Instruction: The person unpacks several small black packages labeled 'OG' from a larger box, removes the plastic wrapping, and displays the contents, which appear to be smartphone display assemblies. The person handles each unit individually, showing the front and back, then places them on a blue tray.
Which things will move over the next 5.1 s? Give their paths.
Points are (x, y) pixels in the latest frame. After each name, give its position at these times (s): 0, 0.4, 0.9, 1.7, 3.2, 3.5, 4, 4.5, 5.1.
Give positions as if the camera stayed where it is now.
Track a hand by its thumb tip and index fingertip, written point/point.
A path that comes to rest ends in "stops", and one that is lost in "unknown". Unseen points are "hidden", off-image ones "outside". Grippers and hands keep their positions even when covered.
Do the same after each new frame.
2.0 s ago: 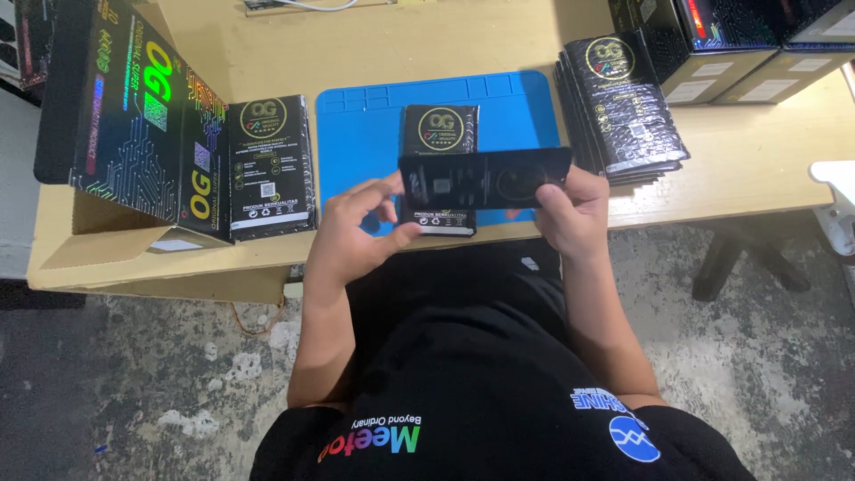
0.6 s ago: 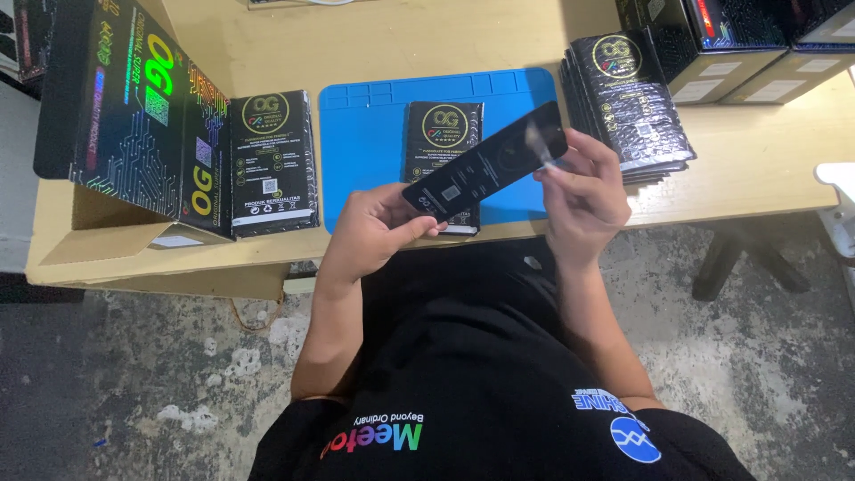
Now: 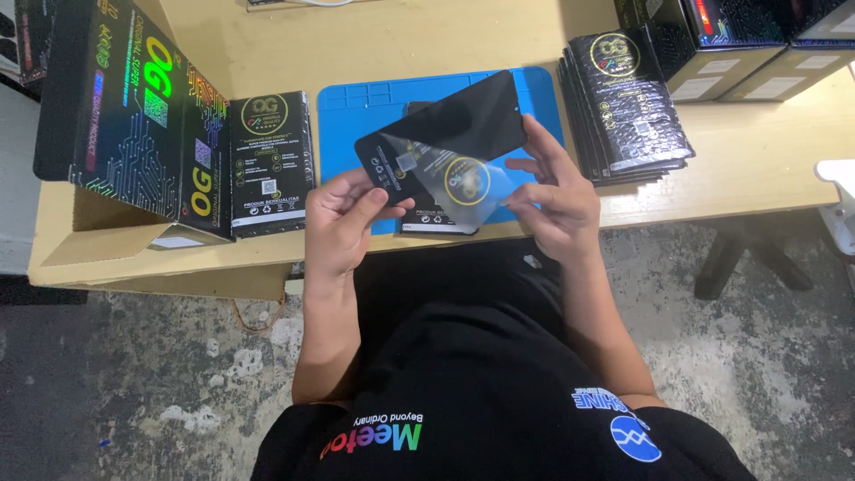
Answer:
smartphone display assembly with printed film: (441, 138) (438, 131) (439, 139) (443, 151) (443, 160) (446, 167) (447, 178) (445, 195) (453, 199)
left hand: (382, 192)/(386, 173) (371, 194)/(377, 178) (373, 193)/(375, 175) (374, 188)/(378, 168) (377, 193)/(380, 167) (377, 194)/(382, 170) (374, 202)/(383, 174) (370, 187)/(385, 187) (368, 187)/(377, 201)
right hand: (503, 202)/(504, 208) (527, 187)/(521, 193) (538, 185)/(532, 190) (536, 193)/(533, 199) (531, 178)/(531, 183) (549, 174)/(546, 166) (536, 181)/(531, 185) (532, 194)/(527, 197) (541, 185)/(535, 192)

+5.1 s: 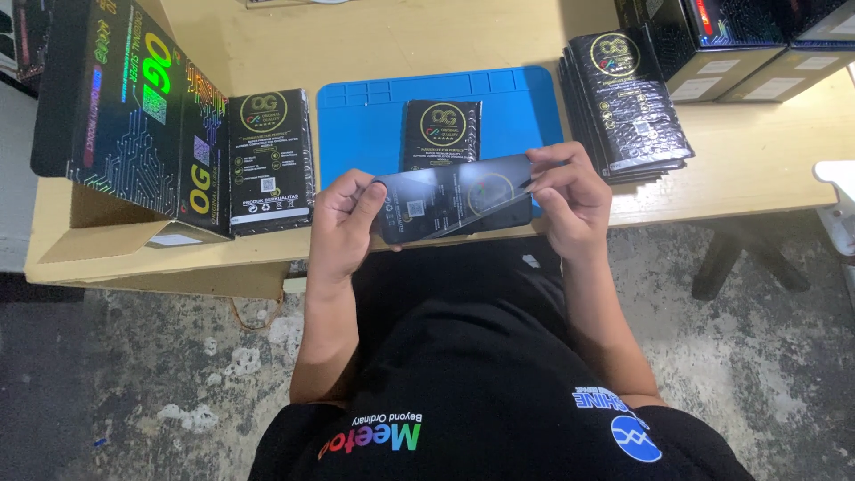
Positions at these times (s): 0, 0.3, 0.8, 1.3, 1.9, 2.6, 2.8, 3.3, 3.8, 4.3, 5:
smartphone display assembly with printed film: (454, 199) (456, 201) (458, 206) (457, 201) (458, 198) (467, 207) (470, 213) (471, 206) (446, 174) (403, 115) (415, 128)
left hand: (368, 187)/(377, 200) (374, 184)/(382, 204) (370, 189)/(380, 201) (374, 189)/(384, 200) (382, 190)/(390, 199) (397, 202)/(403, 209) (407, 207)/(409, 216) (398, 200)/(405, 206) (383, 187)/(390, 190) (388, 189)/(374, 179) (397, 201)/(380, 190)
right hand: (542, 185)/(537, 193) (544, 181)/(537, 192) (551, 178)/(543, 189) (553, 176)/(547, 186) (554, 177)/(548, 185) (560, 177)/(552, 186) (566, 180)/(559, 189) (568, 199)/(561, 205) (563, 171)/(549, 176) (483, 226)/(475, 177) (455, 161)/(447, 99)

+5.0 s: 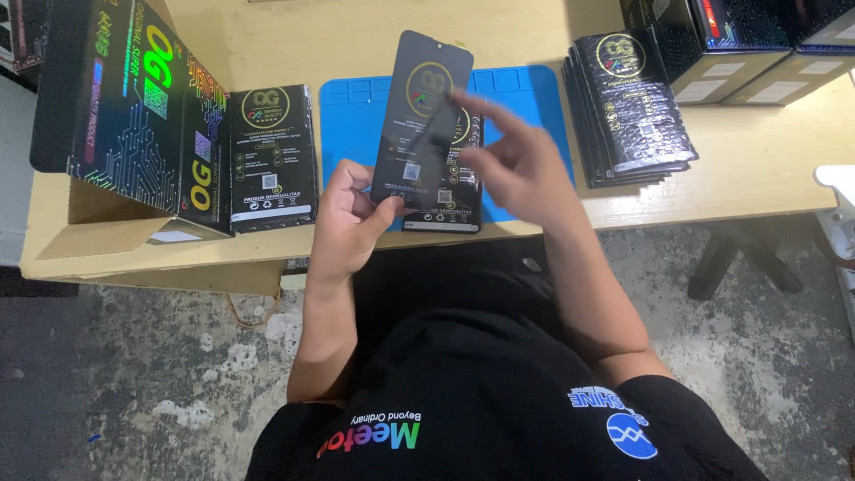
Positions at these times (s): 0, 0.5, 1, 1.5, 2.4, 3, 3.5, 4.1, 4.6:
smartphone display assembly with printed film: (419, 123) (382, 107) (431, 106) (442, 121) (400, 108) (431, 121) (415, 171) (407, 183) (435, 135)
left hand: (401, 197)/(384, 186) (394, 186)/(371, 156) (446, 186)/(427, 153) (447, 194)/(435, 161) (424, 184)/(403, 153) (440, 196)/(426, 166) (375, 169)/(373, 133) (328, 162)/(357, 123) (445, 210)/(420, 133)
right hand: (461, 158)/(453, 94) (457, 159)/(446, 127) (446, 179)/(435, 151) (454, 171)/(441, 170) (445, 187)/(429, 178) (460, 182)/(437, 177) (453, 206)/(457, 218) (452, 212)/(433, 202) (434, 218)/(430, 168)

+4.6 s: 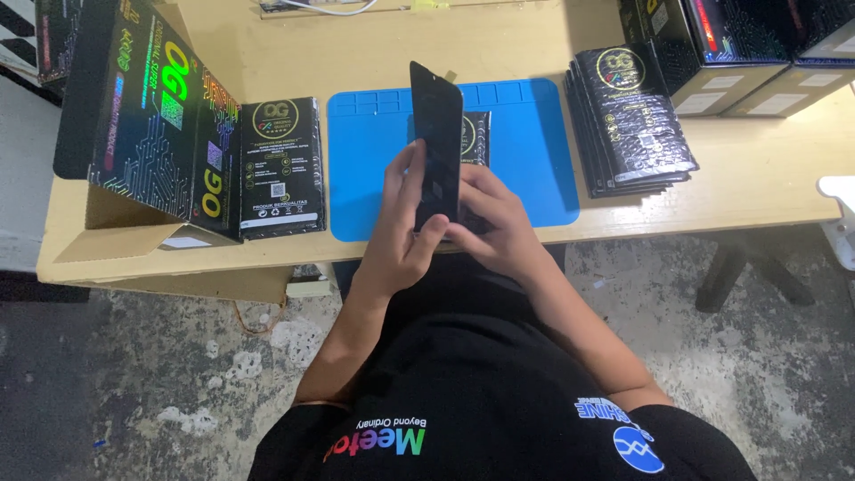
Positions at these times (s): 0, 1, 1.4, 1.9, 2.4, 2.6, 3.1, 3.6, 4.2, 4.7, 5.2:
smartphone display assembly with printed film: (436, 147) (352, 132) (351, 134) (354, 135) (358, 134) (354, 135) (332, 135) (345, 134) (408, 154) (489, 165) (616, 151)
black OG bubble pouch: (473, 144) (473, 144) (473, 144) (473, 144) (473, 144) (473, 144) (473, 144) (473, 144) (473, 144) (473, 144) (460, 178)
left hand: (445, 219)/(422, 145) (380, 223)/(357, 126) (375, 219)/(353, 126) (383, 220)/(356, 127) (392, 229)/(361, 128) (393, 231)/(357, 128) (377, 222)/(338, 126) (380, 223)/(353, 128) (426, 224)/(424, 158) (469, 219)/(462, 159) (512, 236)/(492, 168)
right hand: (435, 227)/(431, 179) (420, 243)/(397, 228) (419, 252)/(395, 232) (424, 261)/(397, 239) (435, 262)/(408, 236) (437, 261)/(411, 241) (418, 309)/(400, 293) (435, 299)/(418, 285) (453, 258)/(452, 193) (468, 224)/(473, 171) (601, 194)/(600, 159)

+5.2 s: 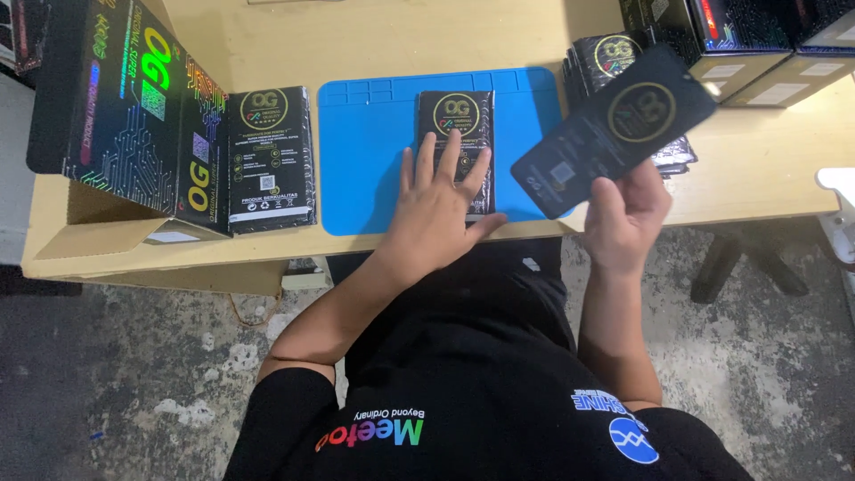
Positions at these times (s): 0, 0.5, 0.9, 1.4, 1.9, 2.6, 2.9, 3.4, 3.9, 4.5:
smartphone display assembly with printed film: (615, 131) (669, 149) (649, 147) (677, 146) (642, 142) (561, 170) (550, 171) (522, 151) hidden hidden
black OG bubble pouch: (454, 154) (448, 173) (444, 170) (460, 202) (480, 218) (480, 208) (480, 207) (485, 192) (555, 119) (666, 73)
left hand: (508, 219)/(488, 150) (413, 230)/(446, 214) (470, 205)/(440, 143) (469, 236)/(472, 157) (478, 262)/(495, 166) (486, 250)/(478, 153) (483, 249)/(469, 153) (501, 245)/(446, 130) (542, 217)/(480, 99) (602, 170)/(632, 113)
right hand: (599, 176)/(598, 139) (651, 193)/(666, 150) (636, 191)/(640, 159) (661, 199)/(667, 155) (612, 197)/(624, 152) (564, 211)/(554, 171) (546, 223)/(543, 177) (465, 286)/(466, 258) (582, 222)/(614, 165) (671, 140)/(688, 113)

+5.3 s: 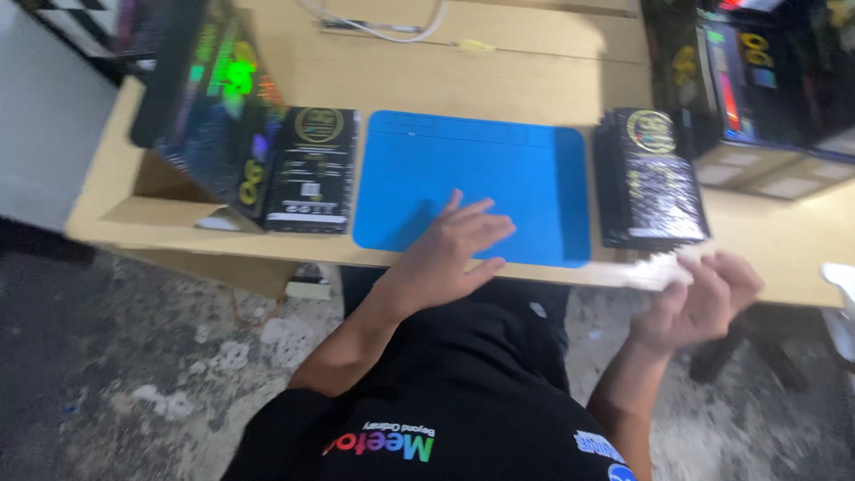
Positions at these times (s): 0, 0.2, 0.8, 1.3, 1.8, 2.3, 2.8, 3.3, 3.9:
black OG bubble pouch: (313, 167) (313, 167) (380, 193) (448, 219) (445, 234) (448, 234) (459, 241) (408, 190) (434, 217)
left hand: (502, 265)/(515, 231) (454, 226)/(443, 185) (407, 222)/(369, 177) (443, 247)/(456, 200) (434, 264)/(448, 219) (439, 263)/(446, 218) (440, 263)/(445, 221) (396, 225)/(374, 183) (446, 247)/(426, 207)
right hand: (684, 279)/(683, 260) (670, 319)/(659, 312) (530, 253)/(524, 247) (527, 226)/(522, 223) (526, 222)/(521, 216) (518, 235)/(522, 225) (502, 255)/(495, 245) (566, 211)/(553, 210) (569, 216)/(561, 207)

